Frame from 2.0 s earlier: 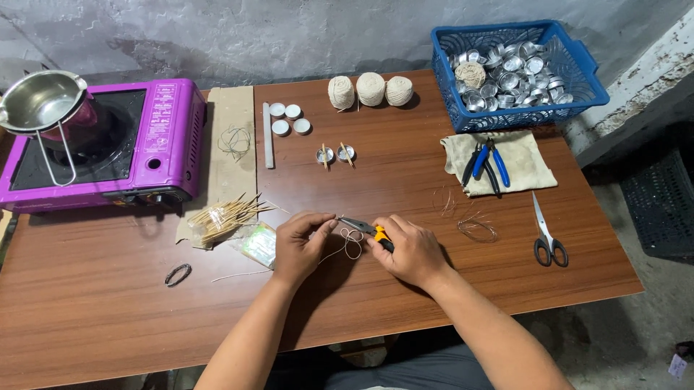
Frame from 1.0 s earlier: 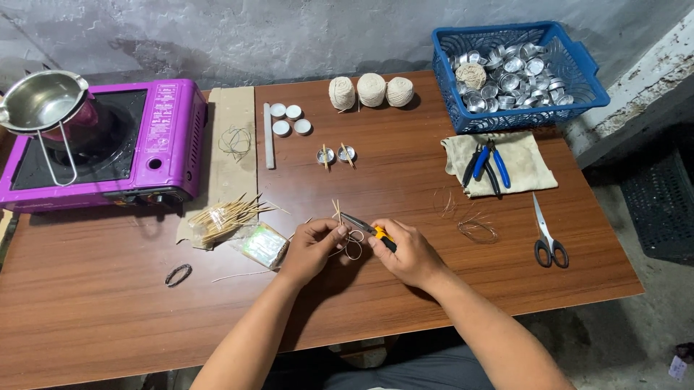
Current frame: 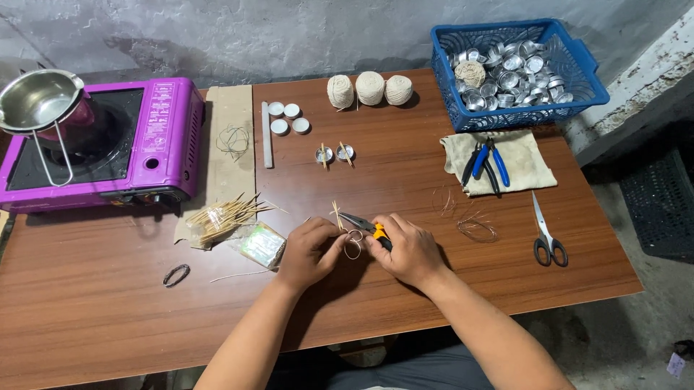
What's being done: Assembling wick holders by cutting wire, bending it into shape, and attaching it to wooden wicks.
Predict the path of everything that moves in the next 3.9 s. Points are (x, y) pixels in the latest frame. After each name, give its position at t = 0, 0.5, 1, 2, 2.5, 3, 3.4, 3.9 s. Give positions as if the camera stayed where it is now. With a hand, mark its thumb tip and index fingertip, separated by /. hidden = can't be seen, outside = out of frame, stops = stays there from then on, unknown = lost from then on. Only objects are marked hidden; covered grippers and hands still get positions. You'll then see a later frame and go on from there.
wired wooden stick wick holder: (338, 217) (332, 230) (330, 237) (334, 218) (337, 216) (335, 236) (340, 230) (336, 220)
left hand: (350, 237)/(347, 234) (327, 219)/(321, 217) (332, 215)/(335, 216) (333, 223)/(335, 235) (339, 228)/(330, 221) (325, 215)/(320, 214) (337, 226)/(341, 219) (346, 228)/(346, 235)
right hand: (370, 241)/(374, 223) (366, 248)/(367, 230) (365, 251)/(364, 237) (369, 244)/(371, 227) (370, 240)/(372, 226) (364, 251)/(363, 236) (367, 244)/(364, 236) (365, 239)/(362, 230)

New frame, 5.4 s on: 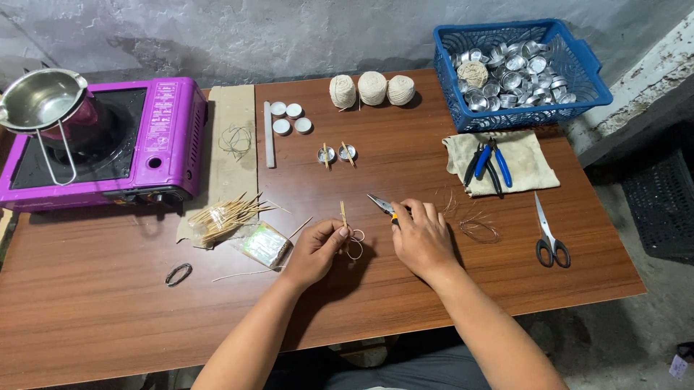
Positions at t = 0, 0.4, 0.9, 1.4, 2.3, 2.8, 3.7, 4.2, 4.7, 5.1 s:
wired wooden stick wick holder: (344, 217) (356, 223) (359, 224) (359, 223) (366, 232) (367, 241) (372, 248) (372, 243) (370, 237) (372, 235)
left hand: (349, 229)/(354, 241) (358, 235)/(358, 242) (360, 239)/(361, 248) (360, 236)/(363, 245) (362, 245)/(362, 257) (365, 258)/(363, 269) (366, 261)/(362, 275) (365, 255)/(363, 260) (369, 252)/(365, 255) (371, 250)/(366, 252)
right hand: (395, 230)/(393, 207) (364, 243)/(362, 227) (366, 242)/(360, 234) (366, 239)/(361, 231) (360, 239)/(359, 244) (358, 249)/(362, 256) (363, 256)/(364, 261) (361, 250)/(366, 254) (369, 243)/(366, 236) (379, 233)/(373, 226)

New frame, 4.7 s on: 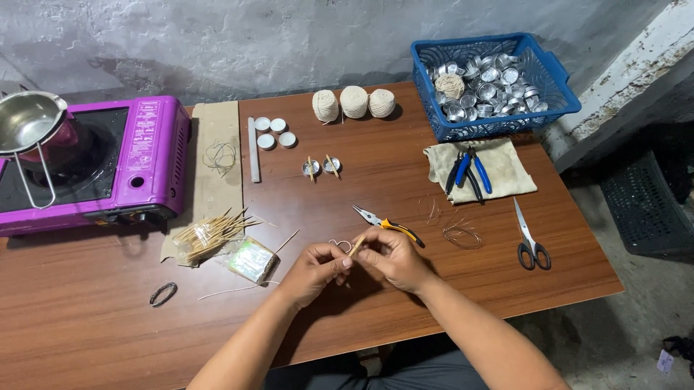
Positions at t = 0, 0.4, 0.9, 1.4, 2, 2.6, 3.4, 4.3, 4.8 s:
wired wooden stick wick holder: (355, 247) (357, 245) (360, 253) (354, 250) (348, 296) (344, 293) (344, 264) (308, 228) (337, 175)
white wick string: (340, 245) (340, 245) (340, 245) (340, 245) (340, 245) (340, 245) (340, 245) (277, 274) (280, 262)
empty aluminium tealight cup: hidden hidden hidden hidden hidden (457, 63) (350, 166) (336, 165) (336, 165)
left hand: (354, 262)/(351, 265) (356, 260)/(352, 262) (359, 263)/(356, 266) (351, 263)/(344, 276) (346, 309)/(342, 317) (343, 307)/(338, 312) (340, 277)/(334, 287) (313, 241)/(318, 245) (322, 247)/(325, 241)
right hand: (354, 254)/(350, 247) (363, 243)/(356, 236) (363, 242)/(361, 244) (369, 238)/(361, 229) (450, 83)/(455, 79) (461, 69)/(459, 60) (348, 161)/(351, 161) (312, 240)/(303, 240) (341, 187)/(337, 189)

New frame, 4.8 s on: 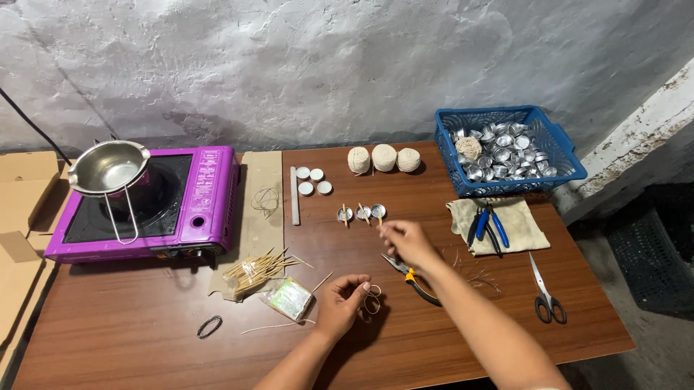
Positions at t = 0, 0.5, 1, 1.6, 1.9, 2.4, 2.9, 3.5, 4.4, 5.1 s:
white wick string: (372, 298) (371, 297) (371, 296) (371, 296) (372, 297) (371, 292) (372, 285) (373, 287) (377, 281) (382, 283)
pair of wooden toothpicks: (323, 282) (323, 282) (323, 282) (323, 282) (323, 282) (323, 282) (323, 282) (325, 270) (308, 259) (313, 272)
left hand: (368, 285)/(370, 279) (372, 289)/(373, 286) (375, 291)/(375, 288) (375, 293)/(377, 289) (377, 294)/(378, 291) (327, 269)/(331, 273) (320, 280)/(315, 268) (314, 273)/(314, 275) (300, 270)/(303, 263) (304, 277)/(303, 276)
right hand: (383, 231)/(378, 232) (382, 216)/(382, 223) (384, 215)/(384, 218) (380, 214)/(386, 217) (382, 213)/(386, 219) (365, 289)/(362, 277) (371, 274)/(370, 276) (372, 266)/(372, 268) (379, 259)/(376, 254) (374, 265)/(369, 253)

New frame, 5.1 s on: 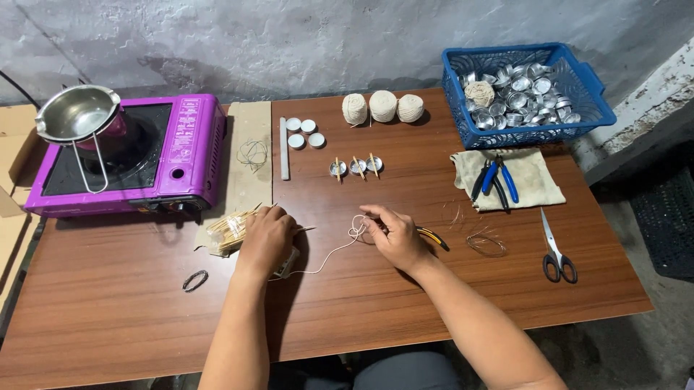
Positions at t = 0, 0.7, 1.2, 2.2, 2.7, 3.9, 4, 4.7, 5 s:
white wick string: (357, 227) (369, 223) (363, 225) (366, 221) (365, 224) (358, 230) (357, 231) (372, 228) (371, 228)
pair of wooden toothpicks: (304, 229) (352, 194) (343, 211) (346, 213) (347, 214) (347, 215) (347, 215) (361, 228) (363, 228)
left hand: (293, 234)/(293, 233) (358, 201)/(359, 194) (349, 219)/(349, 217) (359, 222)/(357, 222) (358, 226)/(358, 227) (357, 227)/(356, 228) (357, 228)/(355, 230) (364, 238)/(366, 236) (367, 241)/(370, 240)
right hand: (365, 220)/(360, 207) (373, 214)/(370, 207) (375, 218)/(369, 214) (373, 213)/(368, 210) (371, 214)/(366, 209) (364, 231)/(350, 213) (362, 231)/(350, 217) (377, 211)/(371, 209) (376, 212)/(370, 212)

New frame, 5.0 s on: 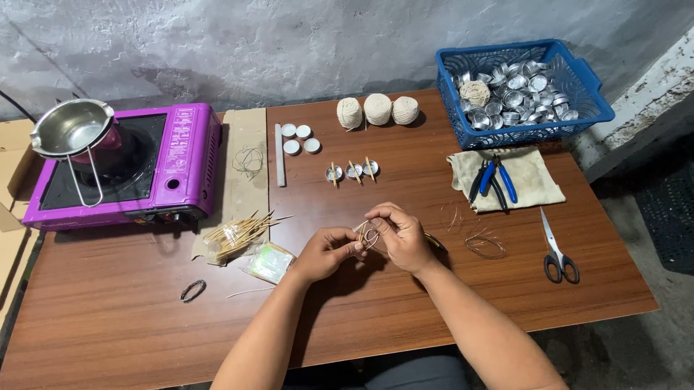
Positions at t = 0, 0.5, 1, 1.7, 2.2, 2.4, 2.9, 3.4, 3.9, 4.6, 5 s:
pair of wooden toothpicks: (361, 233) (359, 228) (358, 223) (356, 221) (358, 226) (361, 228) (360, 221) (360, 221) (352, 216) stops
black-handled scissors: (555, 250) (555, 250) (555, 250) (555, 250) (555, 250) (555, 250) (555, 250) (555, 250) (555, 250) (550, 238) (559, 258)
left hand: (365, 246)/(368, 245) (360, 237)/(365, 237) (359, 234)/(361, 230) (356, 231)/(356, 226) (359, 234)/(356, 234) (364, 235)/(363, 230) (358, 230)/(360, 233) (356, 228)/(358, 232) (349, 225)/(350, 228) stops
right hand: (373, 216)/(367, 216) (377, 212)/(373, 206) (373, 217)/(370, 213) (364, 227)/(361, 212) (366, 220)/(361, 218) (365, 219)/(361, 218) (362, 225)/(353, 211) (359, 226)/(356, 221) (387, 217)/(384, 202) (550, 264)/(552, 239) (563, 278)/(567, 251)

